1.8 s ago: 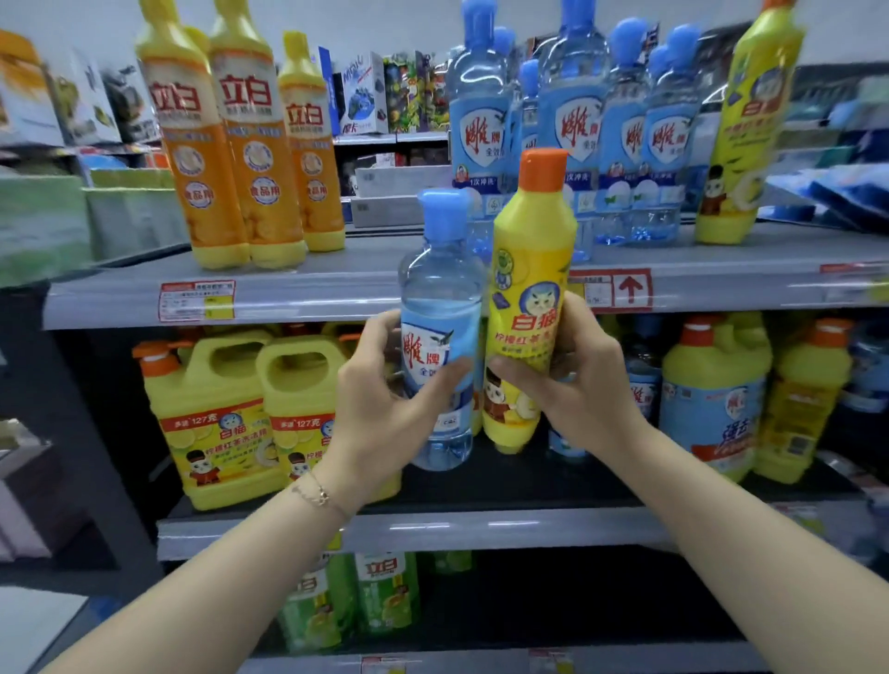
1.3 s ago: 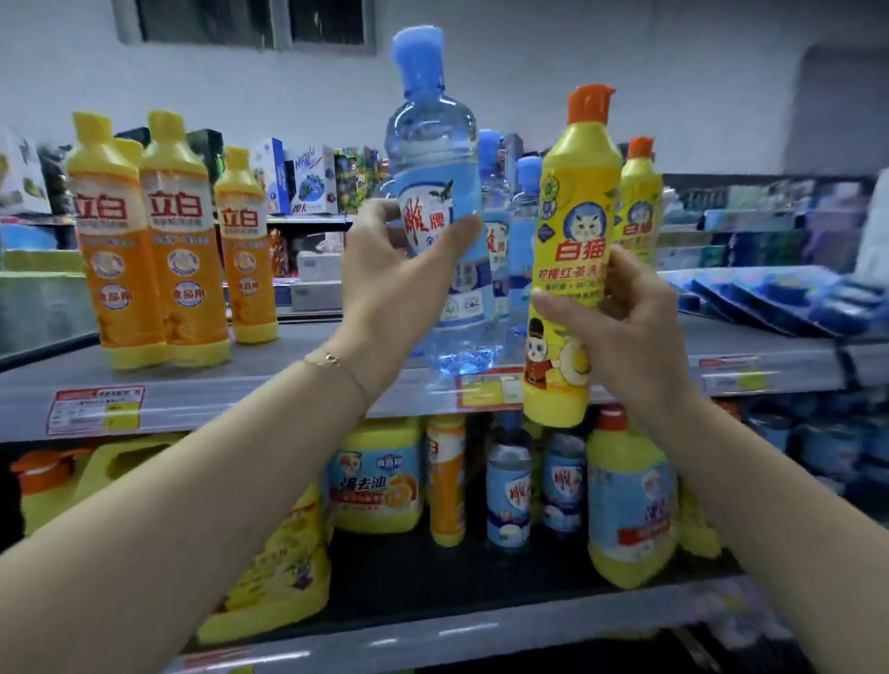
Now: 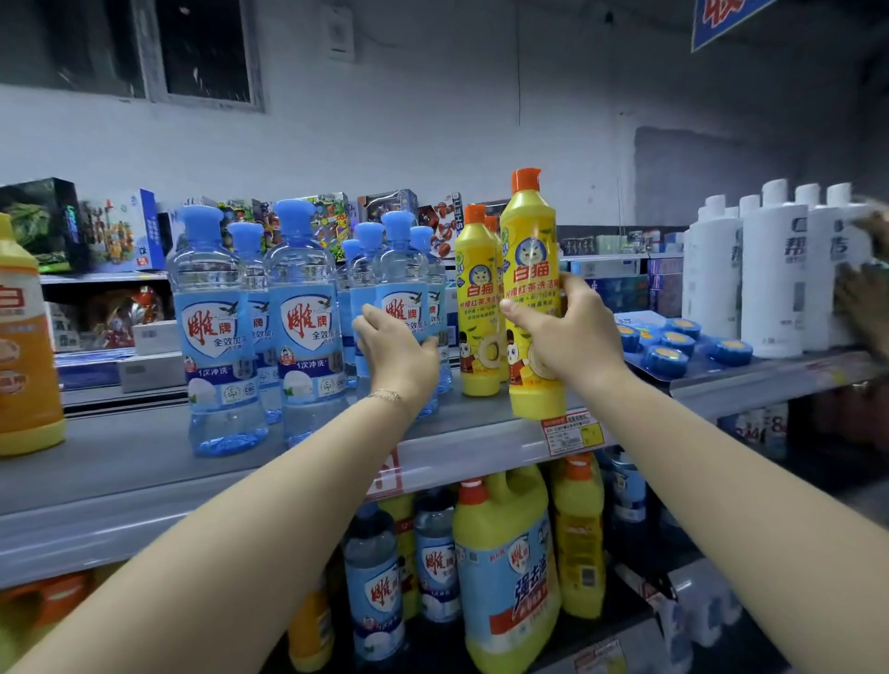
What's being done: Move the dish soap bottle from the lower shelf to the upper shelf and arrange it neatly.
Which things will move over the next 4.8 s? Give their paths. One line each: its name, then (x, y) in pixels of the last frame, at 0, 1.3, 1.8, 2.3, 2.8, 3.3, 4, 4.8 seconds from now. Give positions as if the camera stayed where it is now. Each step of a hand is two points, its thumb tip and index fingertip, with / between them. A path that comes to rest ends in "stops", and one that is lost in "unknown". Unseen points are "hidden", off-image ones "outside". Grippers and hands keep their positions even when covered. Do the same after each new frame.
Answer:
slim yellow bottle with orange cap: (532, 299) (546, 335) stops
clear blue dish soap bottle: (375, 586) (375, 586) (376, 567) (343, 589) (236, 634) (240, 624) (268, 657) (385, 257)
orange dish soap bottle with yellow cap: (310, 625) (310, 625) (310, 625) (310, 625) (275, 597) (284, 612) outside (532, 262)
left hand: (433, 334)/(375, 310) (396, 500)/(379, 490) (380, 636)/(351, 564) (365, 634)/(337, 580) (261, 673)/(211, 624) outside/(230, 619) outside/(271, 646) (440, 273)/(407, 251)
right hand: (503, 293)/(526, 289) (396, 462)/(405, 459) (384, 597)/(397, 589) (380, 575)/(384, 575) (270, 589)/(309, 536) (291, 630)/(311, 568) (335, 659)/(334, 579) (492, 282)/(518, 230)

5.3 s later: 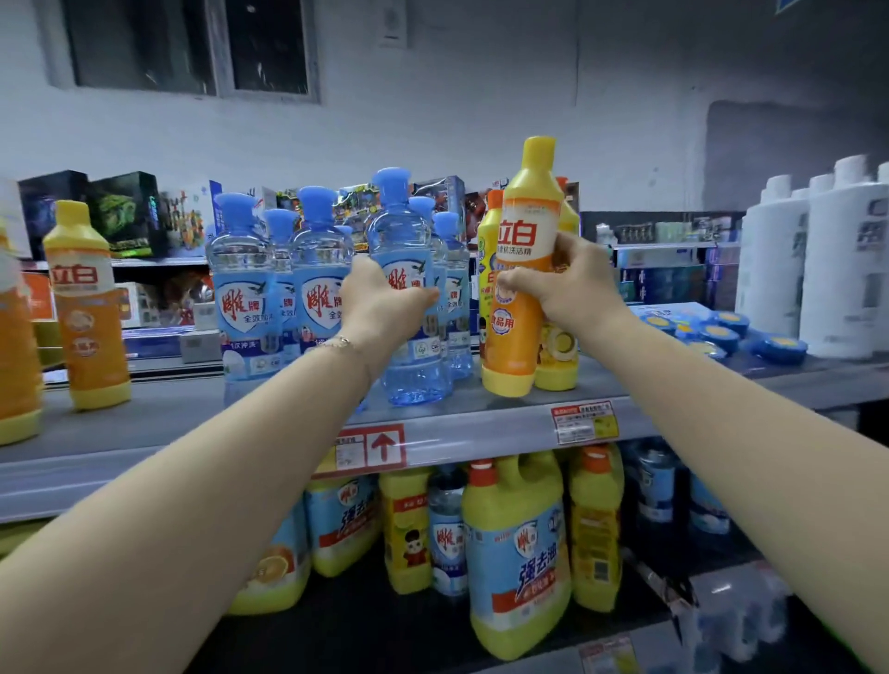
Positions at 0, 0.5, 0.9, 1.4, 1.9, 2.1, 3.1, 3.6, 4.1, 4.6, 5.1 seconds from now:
clear blue dish soap bottle: (404, 289) (399, 301) (408, 308) (418, 316) stops
orange dish soap bottle with yellow cap: (522, 271) (489, 266) (391, 247) (41, 251) outside outside outside stops
clear blue dish soap bottle: (447, 535) (447, 535) (447, 535) (447, 535) (447, 535) (447, 535) (447, 535) (447, 535) (444, 519) (420, 524) (316, 572)
left hand: (442, 285)/(394, 271) (431, 302)/(381, 281) (406, 346)/(338, 238) (65, 343)/outside outside outside (79, 631)/(93, 599) (335, 599)/(341, 535) (459, 487)/(436, 474) (440, 494)/(421, 476) (333, 518)/(325, 507)
right hand: (496, 272)/(514, 245) (463, 264)/(484, 231) (354, 248)/(370, 211) outside/(61, 229) outside outside (90, 599)/(119, 609) (354, 621)/(378, 618) (433, 602)/(457, 605) (426, 590)/(446, 597) (420, 587)/(422, 562)

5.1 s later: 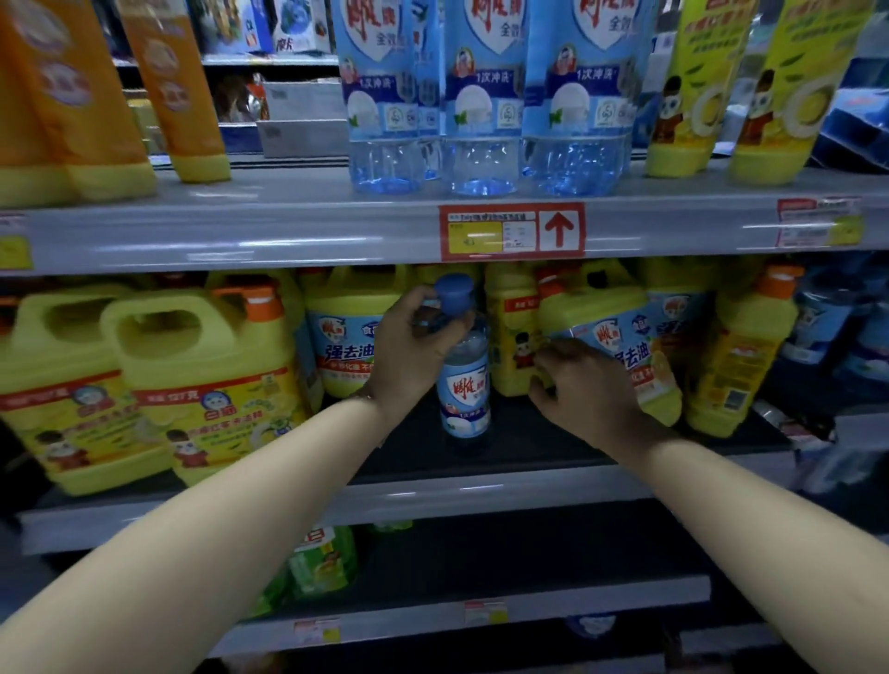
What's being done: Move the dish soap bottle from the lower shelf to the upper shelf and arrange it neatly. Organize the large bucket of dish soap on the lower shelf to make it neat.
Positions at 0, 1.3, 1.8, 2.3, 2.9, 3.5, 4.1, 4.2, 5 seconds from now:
clear blue dish soap bottle: (463, 361) (417, 15) outside outside outside (329, 83) stops
large yellow jug with blue label: (611, 345) (611, 345) (611, 345) (611, 345) (611, 345) (611, 345) (613, 356) (613, 355) (636, 335)
left hand: (469, 315)/(462, 303) (472, 230)/(426, 59) (365, 25)/outside (365, 76)/outside (362, 99)/(294, 6) (373, 320)/(371, 303) (592, 364)/(570, 363) (613, 350)/(590, 360) (645, 369)/(616, 331)
right hand: (541, 393)/(547, 371) (397, 1)/outside outside (299, 37)/outside (299, 59)/outside (403, 299)/(422, 302) (587, 369)/(582, 324) (605, 376)/(601, 321) (633, 402)/(636, 354)

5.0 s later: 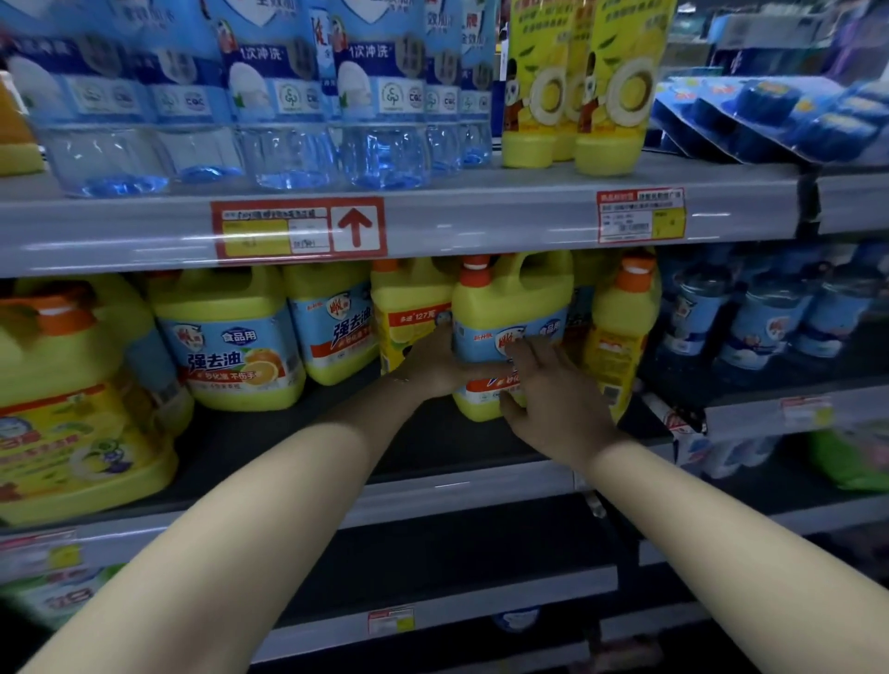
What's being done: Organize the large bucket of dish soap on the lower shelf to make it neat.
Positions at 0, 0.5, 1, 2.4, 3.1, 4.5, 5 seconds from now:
large yellow jug with red-striped label: (411, 317) (413, 328) (381, 340) (200, 381) (210, 377) (333, 360) (339, 361)
large yellow jug with blue label: (333, 320) (333, 320) (333, 320) (335, 334) (363, 332) (375, 318) (375, 318)
left hand: (515, 369)/(497, 329) (425, 343)/(385, 307) (380, 346)/(351, 328) (216, 401)/(138, 347) (223, 406)/(150, 348) (329, 400)/(290, 335) (325, 409)/(295, 337)
right hand: (506, 403)/(511, 353) (424, 401)/(419, 369) (385, 378)/(392, 362) (284, 279)/(311, 270) (328, 281)/(367, 256) (462, 379)/(533, 322) (480, 390)/(506, 338)

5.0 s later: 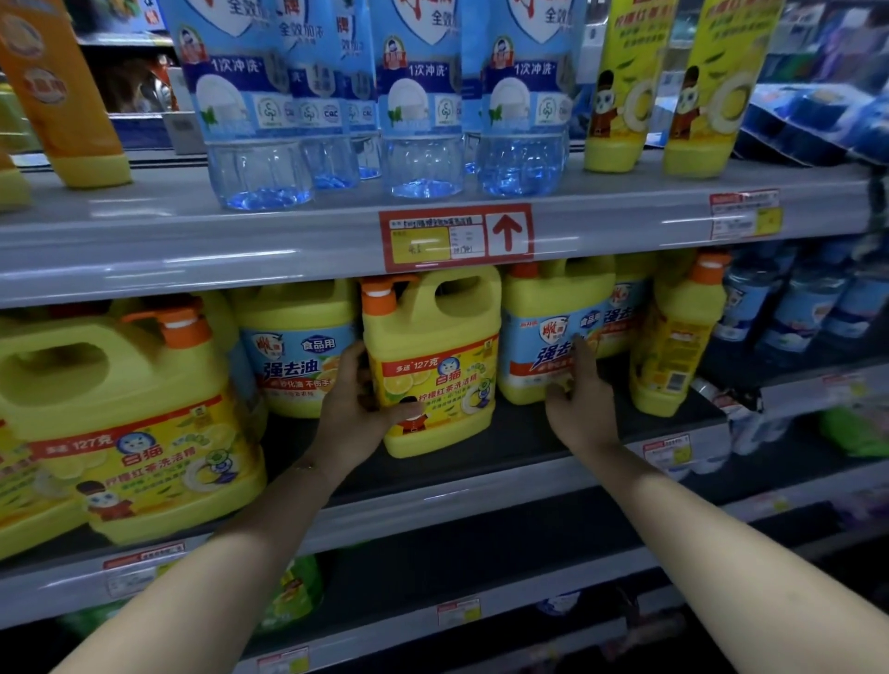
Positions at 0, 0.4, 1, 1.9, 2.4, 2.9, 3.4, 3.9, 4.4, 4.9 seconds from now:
large yellow jug with blue label: (556, 331) (556, 330) (533, 330) stops
large yellow jug with red-striped label: (433, 361) (442, 359) (414, 355) (422, 348) stops
large yellow jug with blue orange-fruit label: (299, 350) (299, 350) (299, 350) (311, 351) (307, 359) (373, 379) (545, 362) (571, 353) stops
large yellow jug with red-striped label: (678, 333) (678, 333) (678, 333) (678, 333) (678, 333) (678, 333) (678, 333) (693, 320) (690, 329) (728, 332)
left hand: (419, 408)/(382, 340) (428, 403)/(387, 336) (434, 394)/(370, 368) (350, 448)/(341, 417) (323, 459)/(297, 416) (387, 447)/(328, 370) (549, 413)/(486, 353) (585, 404)/(510, 347) (603, 452)/(589, 416) (708, 435)/(651, 362)
right hand: (558, 383)/(578, 332) (522, 365)/(531, 384) (427, 393)/(435, 371) (324, 381)/(351, 327) (284, 379)/(343, 340) (394, 419)/(417, 348) (575, 401)/(577, 342) (646, 359)/(679, 333) (648, 338)/(728, 296) (676, 351)/(736, 319)

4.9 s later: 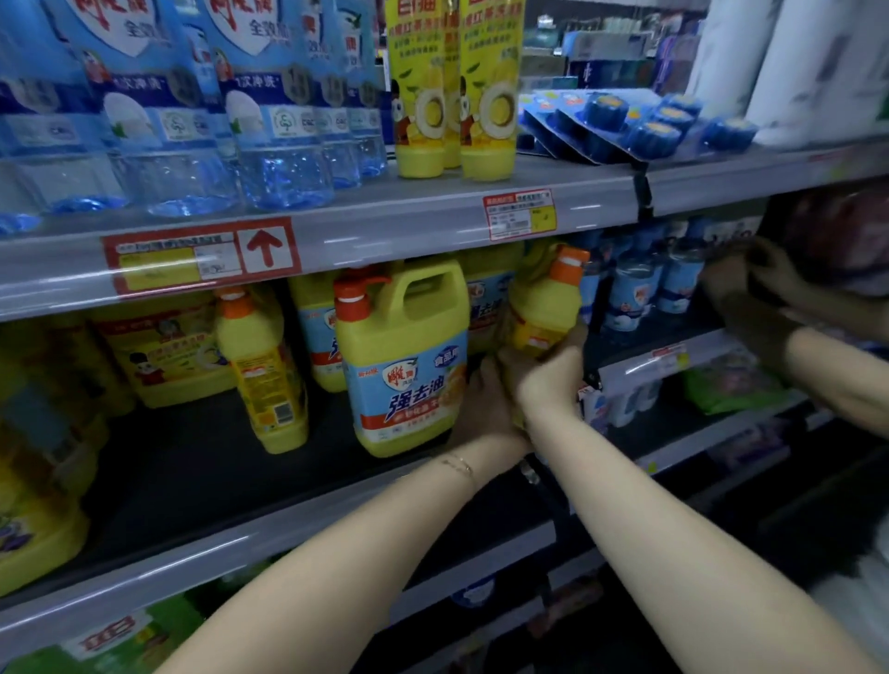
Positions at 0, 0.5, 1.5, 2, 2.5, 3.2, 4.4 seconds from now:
large yellow jug with red-striped label: (542, 322) (501, 348) (243, 412) (161, 416) (101, 407) (104, 395) hidden
large yellow jug with red-striped label and pump: (31, 507) (31, 507) (31, 507) (31, 507) (31, 507) outside (177, 392)
left hand: (540, 420)/(492, 356) (527, 396)/(476, 354) (224, 488)/(186, 420) (148, 465)/(92, 418) (153, 489)/(90, 435) outside (120, 470)/(101, 465)
right hand: (507, 343)/(557, 308) (566, 362)/(543, 356) (258, 436)/(320, 362) (200, 454)/(256, 371) (161, 442)/(205, 361) outside/(16, 445) (155, 484)/(155, 462)

